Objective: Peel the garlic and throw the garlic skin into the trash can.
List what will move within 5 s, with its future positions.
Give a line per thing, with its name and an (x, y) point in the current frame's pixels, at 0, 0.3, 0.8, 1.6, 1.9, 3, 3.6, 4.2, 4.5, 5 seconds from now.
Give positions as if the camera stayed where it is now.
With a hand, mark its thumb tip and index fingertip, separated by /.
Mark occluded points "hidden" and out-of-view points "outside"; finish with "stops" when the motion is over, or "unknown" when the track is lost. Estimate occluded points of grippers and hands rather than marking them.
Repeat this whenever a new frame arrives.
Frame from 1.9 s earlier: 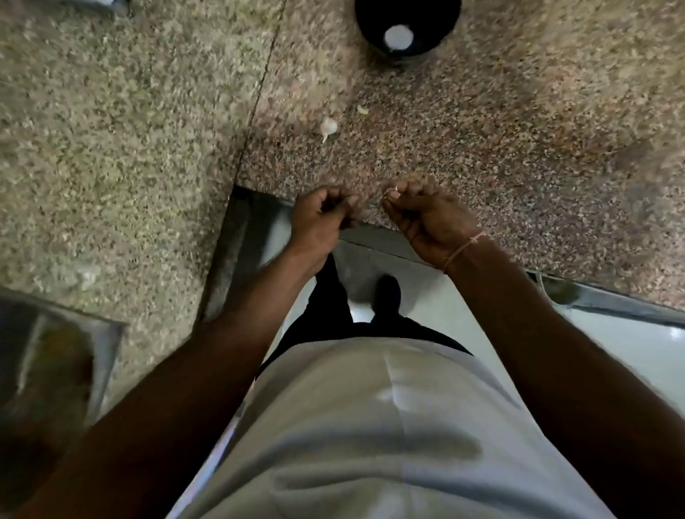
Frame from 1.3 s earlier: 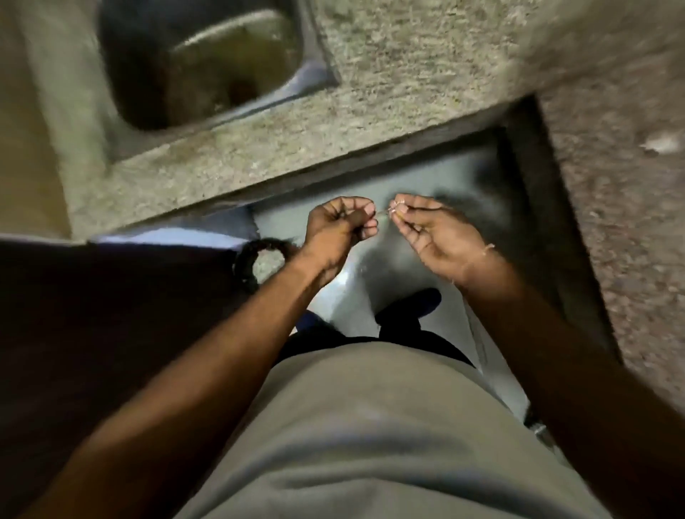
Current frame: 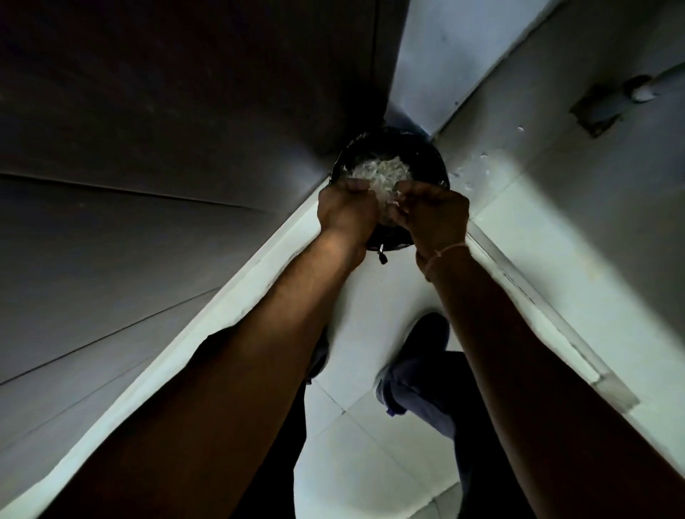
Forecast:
left hand: (373, 204)/(371, 192) (354, 199)/(364, 190) (357, 185)/(376, 187) (370, 213)/(383, 197) (371, 199)/(372, 192) (382, 217)/(378, 208) unknown
right hand: (400, 208)/(395, 194) (401, 200)/(400, 187) (373, 203)/(360, 181) (381, 212)/(371, 178) (399, 199)/(390, 183) (431, 210)/(416, 195) unknown

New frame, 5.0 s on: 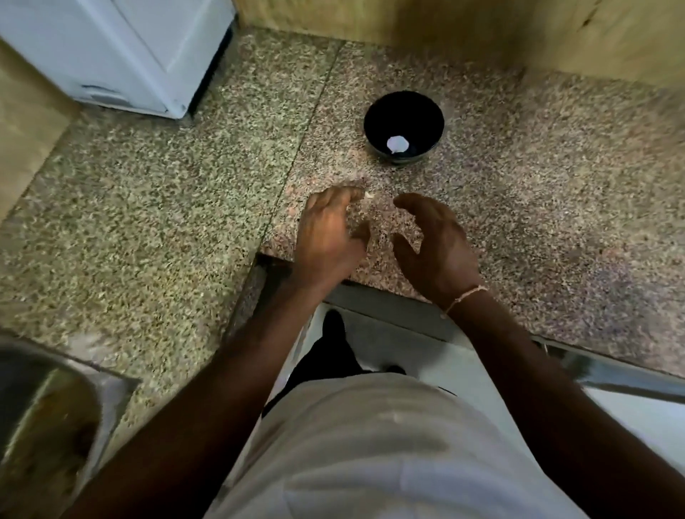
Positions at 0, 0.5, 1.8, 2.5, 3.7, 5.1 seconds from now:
small white garlic bulb: hidden hidden hidden hidden (341, 201) (365, 192)
small peeled garlic clove: (369, 195) (369, 195) (384, 180) (386, 177) (412, 148) (412, 148)
left hand: (361, 224)/(357, 195) (354, 190)/(367, 178) (381, 173)/(380, 174) (381, 169)/(381, 169) (325, 201)/(329, 196) (362, 198)/(363, 193)
right hand: (399, 237)/(400, 204) (381, 202)/(387, 178) (395, 173)/(398, 182) (405, 161)/(400, 182) (357, 203)/(355, 198) (372, 198)/(373, 194)

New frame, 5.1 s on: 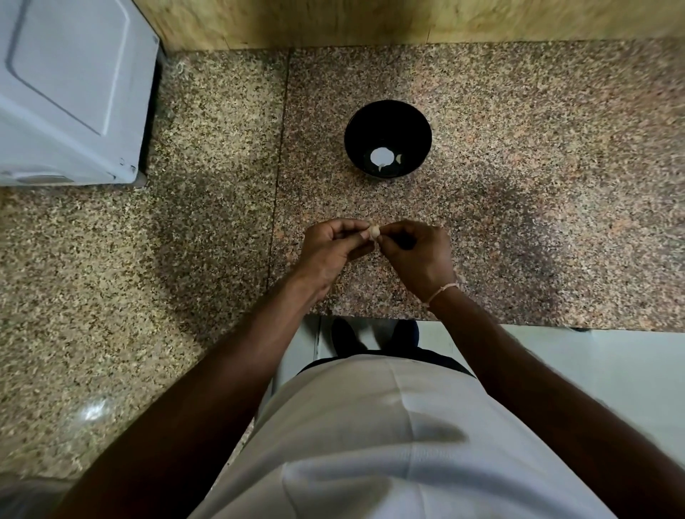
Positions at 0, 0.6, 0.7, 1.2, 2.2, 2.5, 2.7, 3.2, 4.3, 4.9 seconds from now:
small white garlic bulb: (372, 232) (367, 239) (365, 239) (364, 238) (354, 234) (357, 232) (354, 231) (356, 224) (365, 218) (365, 212)
left hand: (369, 238)/(368, 231) (363, 246)/(360, 239) (362, 247)/(359, 240) (361, 243)/(356, 238) (352, 240)/(348, 233) (355, 239)/(350, 231) (353, 239)/(348, 231) (353, 230)/(348, 223) (361, 226)/(356, 220) (353, 221)/(351, 216)
right hand: (382, 237)/(381, 231) (370, 244)/(367, 239) (370, 244)/(367, 240) (368, 241)/(365, 242) (359, 237)/(356, 237) (358, 234)/(359, 240) (359, 235)/(356, 237) (361, 226)/(357, 221) (372, 221)/(370, 215) (376, 213)/(370, 210)

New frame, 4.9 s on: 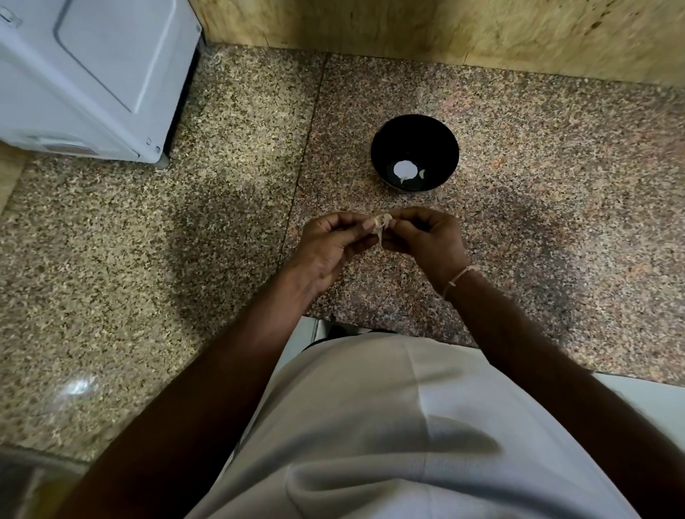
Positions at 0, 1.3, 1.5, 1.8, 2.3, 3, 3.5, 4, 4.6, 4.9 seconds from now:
small white garlic bulb: (382, 222) (352, 234) stops
left hand: (370, 229)/(368, 224) (379, 255)/(376, 260) (385, 261)/(382, 270) (387, 256)/(383, 263) (388, 257)/(384, 263) (390, 256)/(381, 264) (389, 256)/(381, 265) (388, 259)/(380, 268) (385, 257)/(378, 263) (387, 255)/(381, 261)
right hand: (394, 224)/(387, 221) (404, 250)/(402, 246) (406, 252)/(402, 247) (407, 251)/(401, 247) (406, 249)/(400, 247) (398, 250)/(397, 247) (397, 248)/(397, 246) (400, 246)/(398, 246) stops

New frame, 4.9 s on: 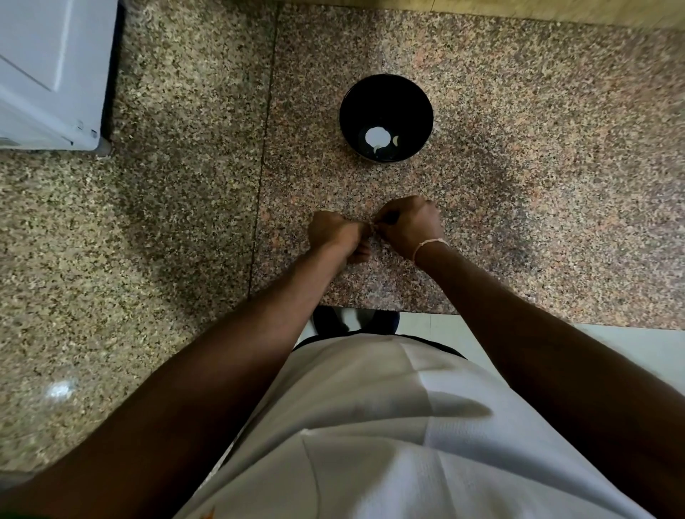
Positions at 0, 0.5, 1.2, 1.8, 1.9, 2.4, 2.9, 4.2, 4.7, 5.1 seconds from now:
garlic clove with pinkish skin: (372, 226) (372, 226) (371, 227) (365, 227) (366, 225) (371, 228) (378, 227) (401, 210) (421, 124) (465, 96)
left hand: (367, 231)/(362, 237) (368, 231)/(365, 237) (365, 231)/(365, 242) (368, 229)/(363, 241) (364, 226)/(364, 241) (365, 232)/(367, 230) (372, 225)/(373, 228) (396, 208)/(402, 214) (402, 126)/(408, 138) (443, 104)/(448, 120)
right hand: (385, 222)/(379, 220) (384, 222)/(377, 222) (380, 222)/(378, 221) (375, 221)/(377, 221) (374, 220)/(376, 221) (387, 228)/(381, 226) (385, 229)/(386, 223) (410, 210)/(403, 201) (429, 131)/(423, 114) (472, 106)/(469, 82)

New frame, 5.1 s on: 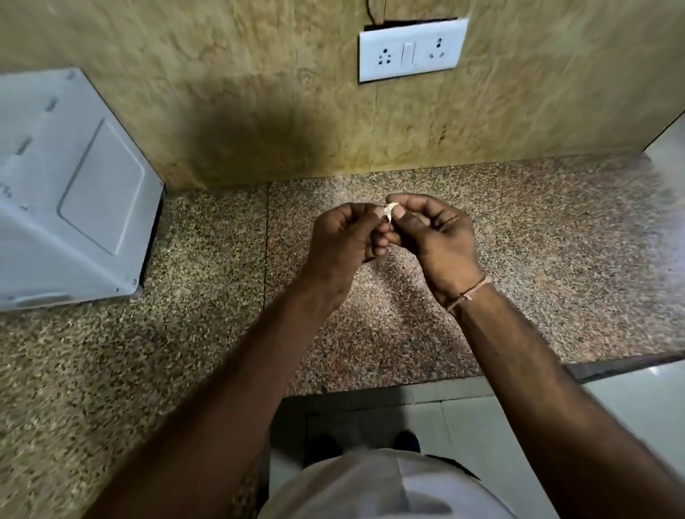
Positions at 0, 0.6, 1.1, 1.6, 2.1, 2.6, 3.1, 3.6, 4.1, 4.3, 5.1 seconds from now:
garlic clove with pinkish skin: (391, 210) (411, 194) (421, 186) (416, 186) (399, 192) (380, 219) (395, 233) (380, 306) (368, 310) (368, 307) (364, 294)
left hand: (380, 215)/(385, 223) (407, 195)/(408, 204) (415, 189)/(417, 201) (416, 188)/(415, 197) (397, 188)/(398, 208) (373, 224)/(378, 227) (381, 235)/(384, 241) (373, 306)/(378, 307) (369, 314)/(367, 310) (366, 310)/(366, 308) (360, 297)/(360, 293)
right hand: (397, 214)/(391, 203) (420, 201)/(418, 189) (428, 197)/(429, 184) (420, 200)/(422, 182) (401, 208)/(405, 191) (385, 230)/(383, 214) (400, 239)/(392, 232) (389, 310)/(386, 305) (376, 315)/(374, 313) (375, 311)/(377, 313) (371, 300)/(371, 301)

